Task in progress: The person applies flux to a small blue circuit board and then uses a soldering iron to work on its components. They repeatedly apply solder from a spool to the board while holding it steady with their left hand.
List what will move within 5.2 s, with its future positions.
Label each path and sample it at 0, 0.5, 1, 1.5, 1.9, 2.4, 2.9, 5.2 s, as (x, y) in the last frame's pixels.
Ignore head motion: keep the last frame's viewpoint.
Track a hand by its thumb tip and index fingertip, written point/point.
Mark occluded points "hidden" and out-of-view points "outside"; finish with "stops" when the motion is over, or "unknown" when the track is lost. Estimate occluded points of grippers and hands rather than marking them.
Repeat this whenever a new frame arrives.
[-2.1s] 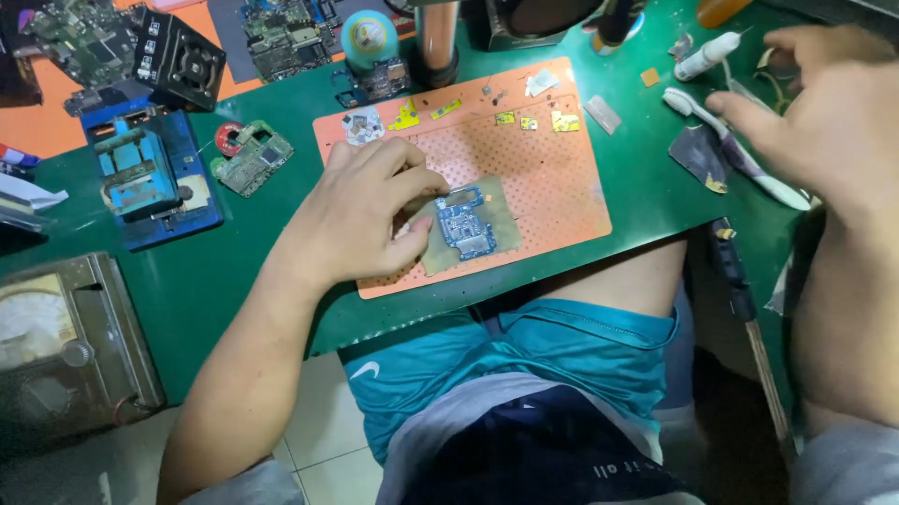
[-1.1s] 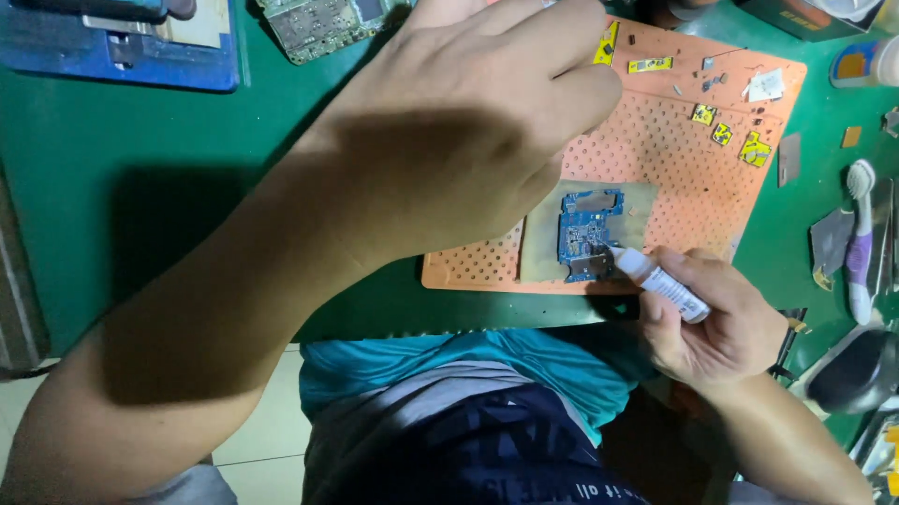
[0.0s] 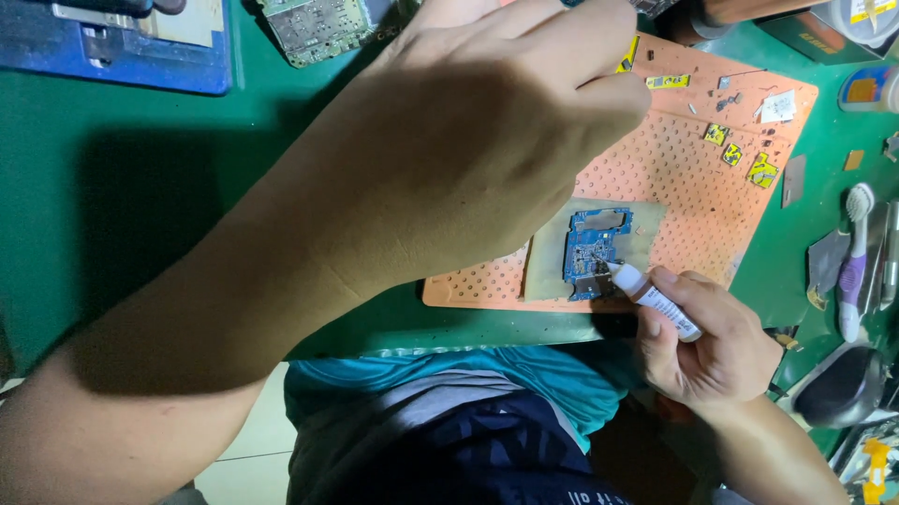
white flux tube with needle tip: (657, 303) (664, 305) (708, 281) (702, 280) (744, 289) outside outside outside
small blue circuit board: (596, 252) (596, 252) (596, 252) (596, 252) (596, 252) (596, 252) (596, 252) (670, 331)
left hand: (525, 101)/(534, 148) (526, 106)/(537, 136) (524, 106)/(542, 112) (521, 114)/(540, 114) (518, 98)/(536, 116) (554, 163)/(566, 162) (603, 237)/(603, 208) (570, 290)/(765, 255)
right hand: (651, 314)/(661, 274) (662, 316)/(674, 276) (715, 287)/(726, 258) (709, 283)/(720, 255) (759, 303)/(772, 270) outside outside outside

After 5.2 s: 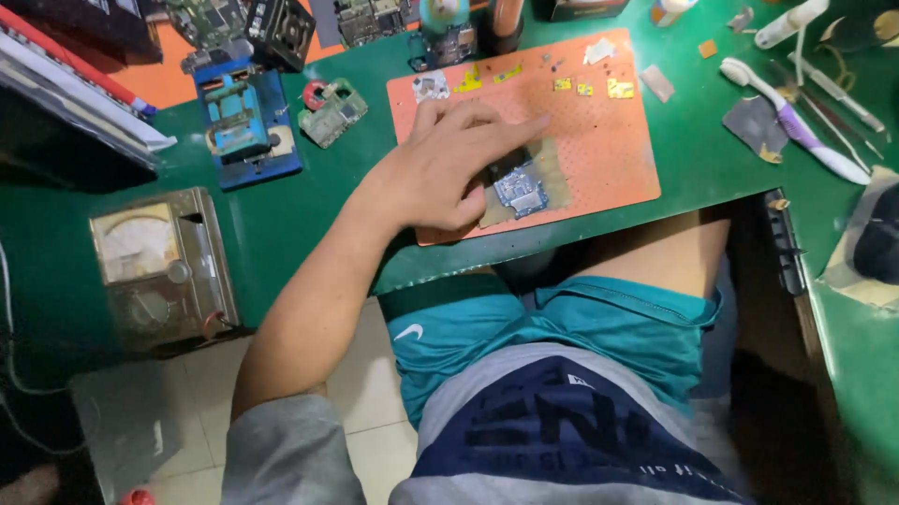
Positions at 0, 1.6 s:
small blue circuit board: (517, 185) (488, 154)
left hand: (470, 192)/(544, 126) (449, 178)/(489, 78)
right hand: (787, 309)/(776, 263) (622, 196)/(606, 179)

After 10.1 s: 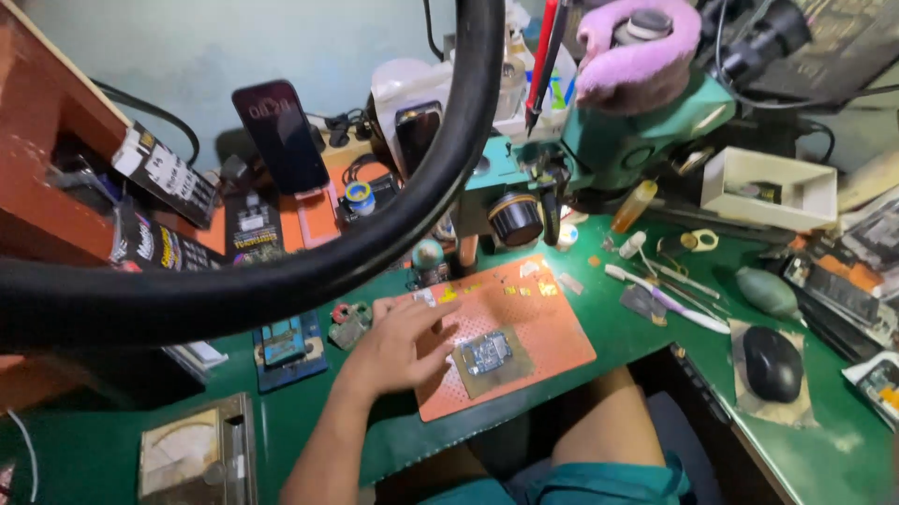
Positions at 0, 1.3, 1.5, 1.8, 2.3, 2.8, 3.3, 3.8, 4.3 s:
green-handled soldering iron: hidden (620, 323) (614, 325) (567, 370) (535, 382) stops
left hand: (449, 343)/(460, 306) (460, 363)/(472, 306) (464, 364)/(473, 304) (462, 365)/(469, 300) (465, 347)/(471, 303) (489, 361)/(469, 302) (492, 366)/(468, 302) (489, 368)/(468, 302) (497, 364)/(469, 302)
right hand: (872, 191)/(850, 177) (621, 321)/(607, 316) (615, 327)/(606, 316) (556, 377)/(553, 360) (526, 388)/(522, 368) stops

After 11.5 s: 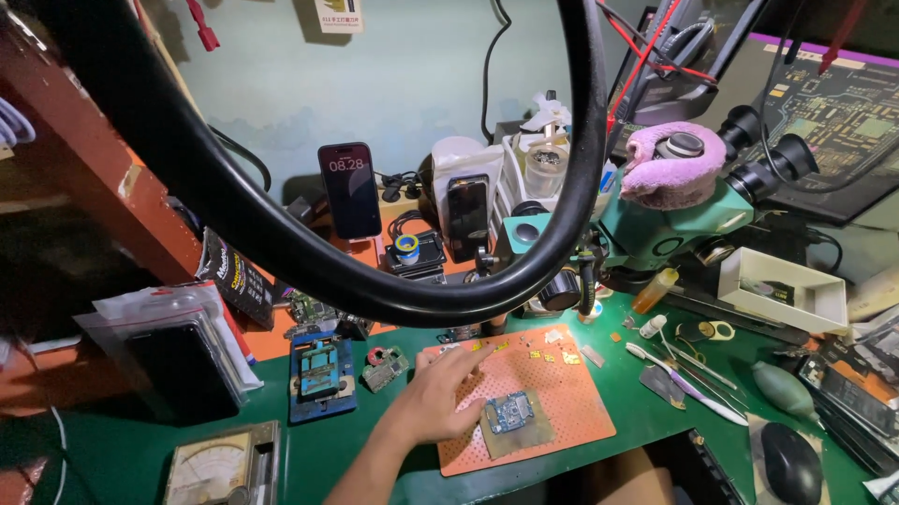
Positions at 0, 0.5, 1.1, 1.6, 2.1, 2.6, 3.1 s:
green-handled soldering iron: hidden hidden (622, 403) (553, 443) stops
left hand: (481, 403)/(493, 346) (480, 403)/(495, 350) (485, 423)/(497, 357) (474, 410)/(499, 359) (516, 412)/(494, 357) (523, 436)/(495, 357) (516, 434)/(495, 357)

